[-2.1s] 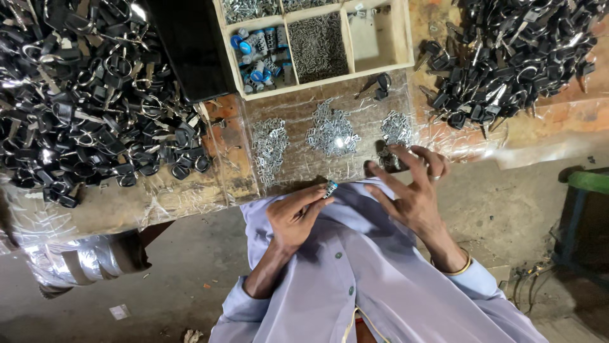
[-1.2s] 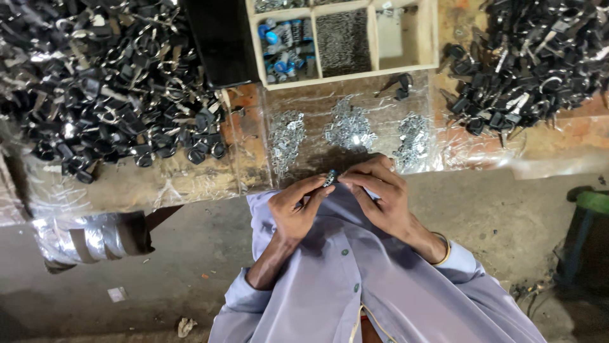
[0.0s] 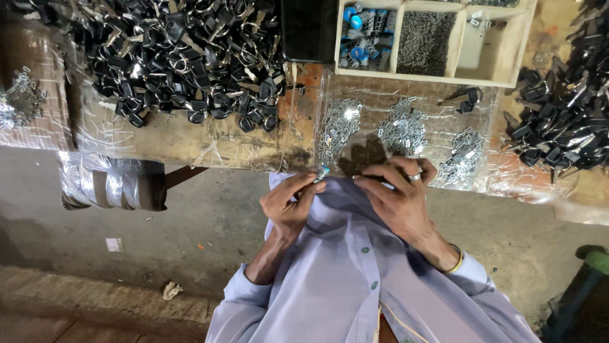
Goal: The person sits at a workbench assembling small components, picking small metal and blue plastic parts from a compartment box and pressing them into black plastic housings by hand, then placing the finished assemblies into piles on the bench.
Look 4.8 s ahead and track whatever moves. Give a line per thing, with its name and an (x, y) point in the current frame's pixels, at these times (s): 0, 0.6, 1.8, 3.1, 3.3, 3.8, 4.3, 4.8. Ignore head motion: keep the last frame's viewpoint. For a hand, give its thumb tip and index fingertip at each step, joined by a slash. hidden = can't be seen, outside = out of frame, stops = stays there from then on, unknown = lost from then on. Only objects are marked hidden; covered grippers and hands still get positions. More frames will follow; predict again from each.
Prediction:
blue-capped metal lock cylinder: (322, 174) (359, 174) (355, 195) (354, 181) (354, 177) (358, 184) hidden hidden
black-headed key set: (466, 98) (466, 98) (466, 98) (392, 180) (390, 180) (381, 184) hidden hidden
left hand: (321, 182)/(311, 174) (356, 184)/(350, 172) (351, 196)/(325, 196) (349, 181)/(322, 182) (348, 179)/(322, 182) (356, 191)/(327, 187) (364, 200)/(351, 193) (350, 156)/(346, 149)
right hand: (362, 188)/(360, 181) (383, 177)/(384, 170) (387, 182)/(378, 158) (396, 185)/(395, 174) (391, 184)/(388, 174) (382, 192)/(371, 186) unknown

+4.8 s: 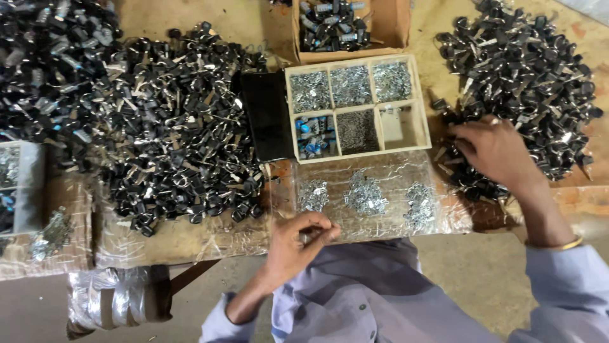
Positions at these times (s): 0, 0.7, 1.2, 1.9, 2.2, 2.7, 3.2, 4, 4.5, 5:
black-headed key set: hidden (478, 167) (420, 166) (411, 165) (407, 165) (401, 164) (401, 164) hidden hidden hidden
blue-capped metal lock cylinder: hidden hidden hidden hidden hidden (309, 124) (340, 133) (348, 133) stops
left hand: (334, 230)/(329, 226) (372, 199)/(379, 193) (403, 327)/(442, 326) (346, 163)/(342, 154) (324, 144)/(311, 135) (315, 146)/(314, 125) (348, 141)/(348, 128) (351, 141)/(346, 129) stops
right hand: (455, 142)/(450, 130) (456, 158)/(461, 154) (413, 165)/(423, 161) (376, 149)/(375, 138) (346, 140)/(347, 128) (358, 131)/(357, 124) (364, 131)/(364, 124) (362, 132)/(356, 125) (362, 133)/(358, 125) (367, 131)/(363, 126)

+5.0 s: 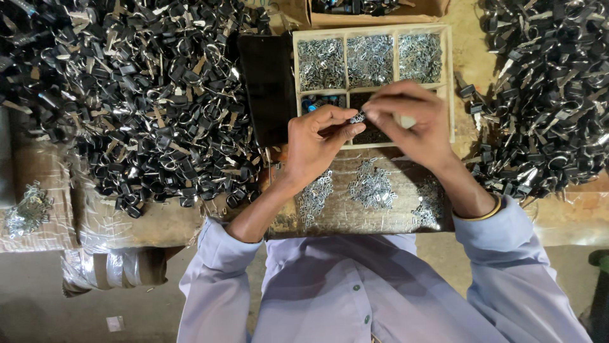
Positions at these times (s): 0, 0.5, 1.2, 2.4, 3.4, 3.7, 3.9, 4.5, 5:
right hand: (378, 114)/(374, 108) (383, 101)/(383, 90) (367, 127)/(360, 121) (372, 119)/(371, 108) (378, 111)/(371, 96) (378, 112)/(387, 79) (372, 117)/(387, 82) (367, 123)/(376, 93) (406, 106)/(405, 95)

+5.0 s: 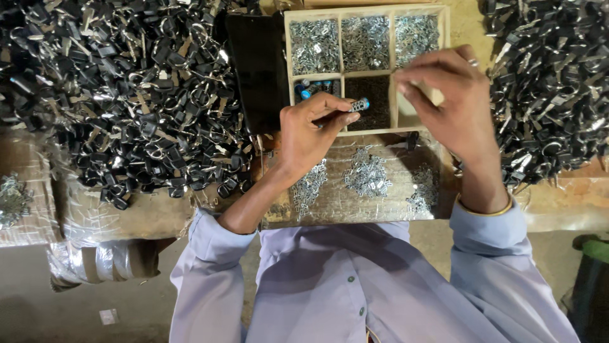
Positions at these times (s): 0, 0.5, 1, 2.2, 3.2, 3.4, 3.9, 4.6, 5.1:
blue-capped metal lock cylinder: (359, 105) (354, 123) (340, 220) (340, 218) (345, 214) (333, 213) (314, 216) (330, 217) (343, 216)
left hand: (352, 115)/(348, 106) (343, 135)/(338, 125) (334, 229)/(329, 214) (338, 226)/(334, 214) (341, 224)/(337, 215) (332, 223)/(324, 215) (315, 225)/(306, 215) (330, 227)/(321, 216) (341, 227)/(335, 216)
right hand: (402, 89)/(401, 77) (406, 165)/(414, 158) (377, 230)/(390, 200) (376, 231)/(375, 223) (353, 221)/(354, 214) (349, 216)/(339, 201) (332, 219)/(339, 184) (351, 233)/(352, 226) (355, 222)/(359, 213)

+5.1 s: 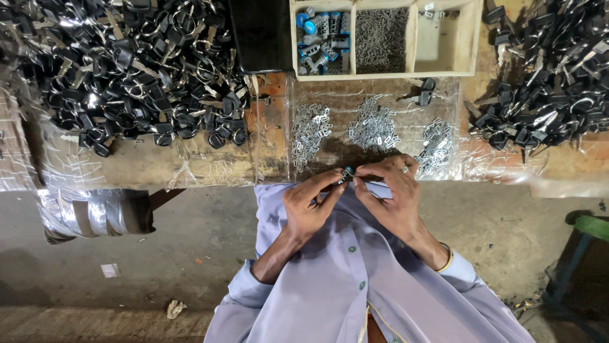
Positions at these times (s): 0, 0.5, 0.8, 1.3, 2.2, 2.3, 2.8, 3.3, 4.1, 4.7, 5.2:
blue-capped metal lock cylinder: (344, 175) (342, 177) (340, 177) (340, 176) (347, 181) (346, 180) (338, 179) (339, 176) (318, 175) (334, 173) (336, 173)
left hand: (341, 187)/(336, 174) (339, 189)/(334, 178) (337, 189)/(331, 178) (339, 186)/(332, 174) (343, 191)/(337, 181) (342, 191)/(335, 181) (336, 190)/(329, 178) (338, 187)/(330, 175) (316, 186)/(308, 176) (331, 184)/(323, 171) (332, 186)/(328, 174)
right hand: (356, 181)/(362, 172) (363, 181)/(372, 161) (358, 191)/(370, 159) (365, 187)/(366, 179) (402, 162)/(413, 148) (400, 167)/(413, 151) (386, 188)/(396, 165) (361, 188)/(361, 180) (337, 192)/(336, 169) (349, 180)/(351, 171) (344, 184)/(349, 177)

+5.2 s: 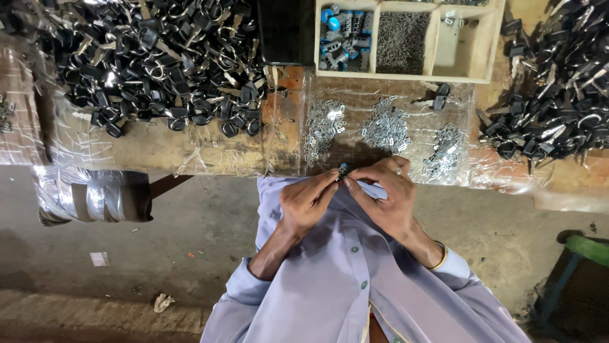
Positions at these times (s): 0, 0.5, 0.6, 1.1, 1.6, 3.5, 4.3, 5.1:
blue-capped metal lock cylinder: (342, 171) (309, 176) (309, 174) (335, 169) (352, 183) hidden hidden hidden
left hand: (336, 184)/(333, 171) (310, 186)/(300, 177) (309, 184)/(299, 175) (331, 180)/(326, 167) (340, 192)/(342, 185) (349, 194)/(344, 182) (331, 98)/(329, 89) (337, 52)/(364, 26)
right hand: (348, 183)/(354, 175) (335, 189)/(327, 172) (340, 188)/(333, 176) (349, 180)/(350, 168) (350, 196)/(355, 174) unknown

